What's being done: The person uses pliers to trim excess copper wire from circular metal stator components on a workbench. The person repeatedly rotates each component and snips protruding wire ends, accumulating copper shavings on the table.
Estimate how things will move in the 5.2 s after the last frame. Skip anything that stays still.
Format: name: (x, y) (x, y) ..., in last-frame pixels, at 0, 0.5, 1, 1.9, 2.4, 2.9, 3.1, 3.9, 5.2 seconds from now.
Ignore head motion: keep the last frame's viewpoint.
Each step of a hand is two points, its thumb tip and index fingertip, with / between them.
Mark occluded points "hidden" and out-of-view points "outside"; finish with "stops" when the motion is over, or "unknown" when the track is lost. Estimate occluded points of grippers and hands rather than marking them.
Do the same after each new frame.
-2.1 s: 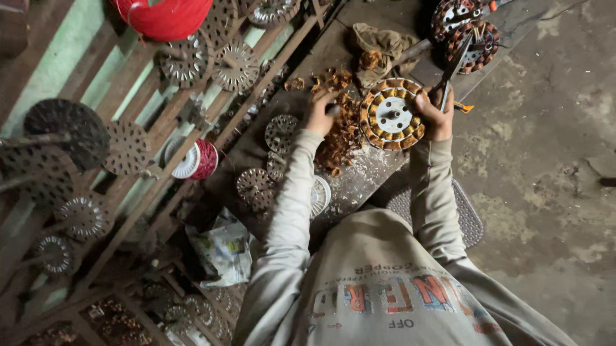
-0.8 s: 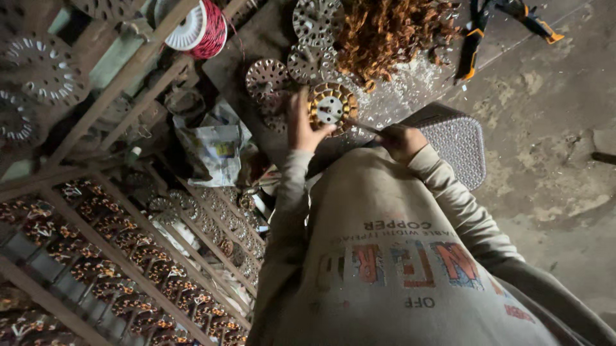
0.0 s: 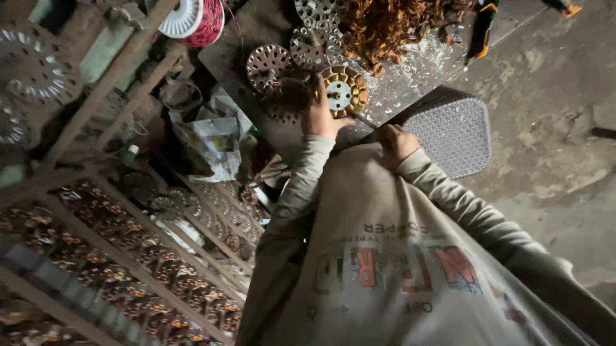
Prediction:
green-handled long-nose pliers: (372, 126) (367, 123) (370, 127) (365, 123) (395, 71) (377, 114) (375, 118) (403, 95) (386, 127)
left hand: (354, 125)/(317, 78) (351, 121)/(312, 71) (350, 119)/(313, 70) (349, 121)/(310, 77) (349, 121)/(313, 75) (357, 119)/(323, 70) (356, 126)/(341, 71) stops
right hand: (383, 140)/(382, 134) (371, 145)/(374, 135) (371, 132)/(374, 139) (369, 132)/(371, 124) (391, 82)/(387, 87) (378, 121)/(387, 122) (382, 133)/(383, 127) (396, 100)/(399, 93) (389, 136)/(391, 134)

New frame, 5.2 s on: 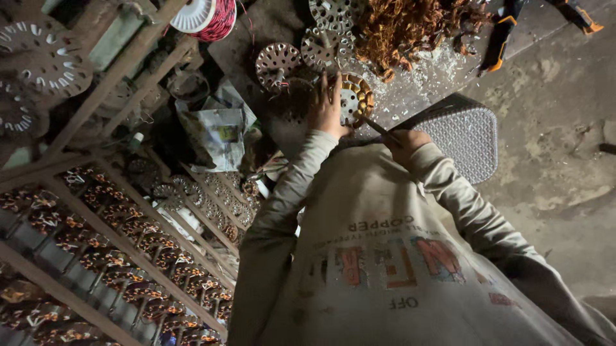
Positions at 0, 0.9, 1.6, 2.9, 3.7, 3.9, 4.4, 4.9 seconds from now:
green-handled long-nose pliers: (384, 133) (371, 124) (382, 118) (378, 131) (378, 124) (409, 91) (386, 119) (382, 118)
right hand: (387, 142)/(388, 140) (378, 145)/(381, 130) (388, 128)/(395, 131) (380, 136)/(384, 132) (389, 137)/(392, 124) (399, 105)/(401, 98) (390, 126)/(395, 127) (387, 126)/(396, 126)

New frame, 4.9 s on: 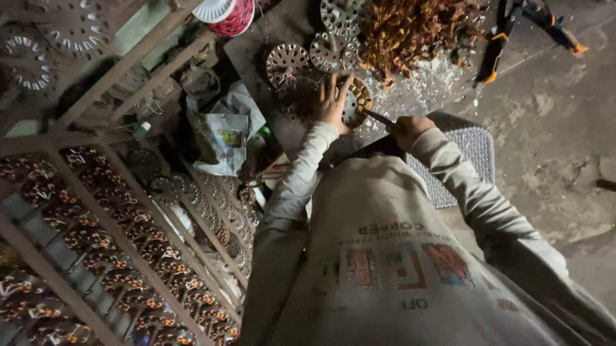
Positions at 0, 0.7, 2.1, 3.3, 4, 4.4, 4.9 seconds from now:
green-handled long-nose pliers: (385, 121) (383, 120) (387, 138) (384, 123) (377, 131) (383, 123) (395, 134)
right hand: (390, 128)/(399, 130) (385, 127)/(395, 129) (396, 139)/(388, 152) (385, 131)/(386, 136) (370, 134)/(371, 136) (380, 128)/(388, 124) (395, 134)/(394, 144)

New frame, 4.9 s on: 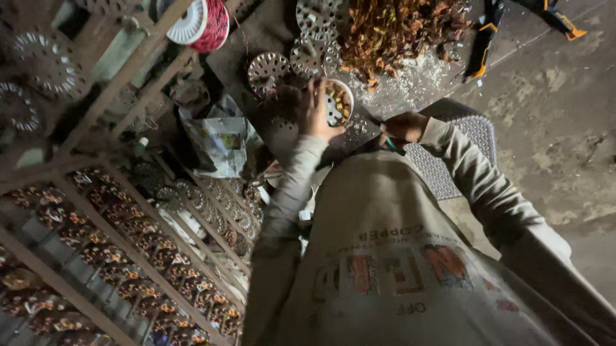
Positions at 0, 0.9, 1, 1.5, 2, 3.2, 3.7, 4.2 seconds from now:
green-handled long-nose pliers: (381, 128) (369, 122) (369, 120) (369, 119) (365, 121) (371, 120) (366, 126) (364, 131)
left hand: (345, 131)/(322, 78) (336, 137)/(333, 84) (341, 128)/(333, 84) (316, 113)/(337, 83) (319, 111)/(336, 83) (330, 135)/(330, 89) (332, 138)/(328, 81) (321, 137)/(339, 86)
right hand: (381, 127)/(382, 137) (373, 122)/(370, 134) (378, 117)/(373, 124) (381, 128)/(377, 137) (396, 126)/(365, 130) (386, 127)/(379, 127) (374, 124)/(373, 126) (377, 135)/(372, 140)

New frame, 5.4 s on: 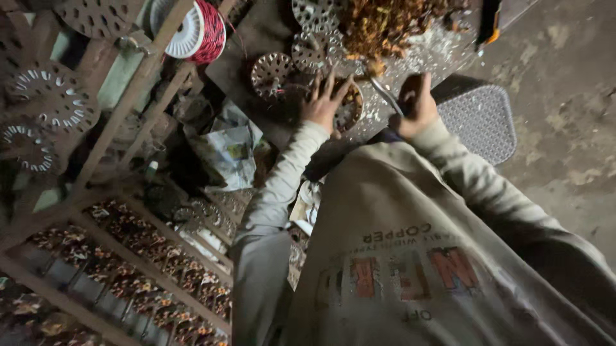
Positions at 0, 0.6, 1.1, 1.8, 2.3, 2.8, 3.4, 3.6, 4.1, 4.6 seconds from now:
green-handled long-nose pliers: (391, 101) (400, 70) (387, 112) (385, 113) (384, 118) (379, 118) (375, 126) (375, 120) (414, 90) (392, 94)
left hand: (335, 138)/(350, 80) (341, 144)/(346, 88) (349, 138)/(342, 78) (351, 138)/(345, 80) (345, 135)/(347, 81) (346, 141)/(351, 79) (342, 144)/(348, 81) (344, 142)/(351, 80) (344, 144)/(351, 83) (355, 140)/(363, 88)
right hand: (397, 115)/(420, 79) (422, 52)/(392, 68) (401, 119)/(393, 118) (399, 120)/(391, 121) (399, 124)/(390, 127) (393, 125)/(385, 127) (376, 130)/(378, 120) (390, 137)/(383, 118) (407, 99)/(396, 88) (406, 104)/(398, 91)

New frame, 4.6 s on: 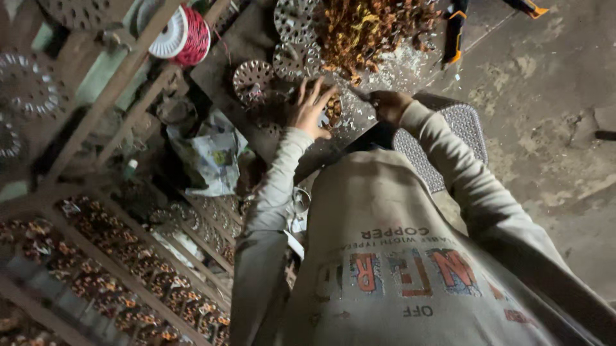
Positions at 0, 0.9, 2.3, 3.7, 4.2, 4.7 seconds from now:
round stator with copper windings: (317, 108) (318, 103) (319, 95) (280, 102) (299, 108) (311, 95)
green-handled long-nose pliers: (365, 97) (362, 123) (357, 116) (410, 100) (390, 110) (390, 112)
left hand: (328, 139)/(336, 87) (330, 136)/(319, 75) (328, 133)/(317, 71) (299, 117)/(263, 85) (264, 116)/(286, 93) (334, 104)/(306, 72)
right hand: (377, 107)/(370, 95) (370, 126)/(365, 137) (368, 129)/(362, 127) (410, 122)/(404, 109) (394, 127)/(386, 117) (396, 133)/(390, 120)

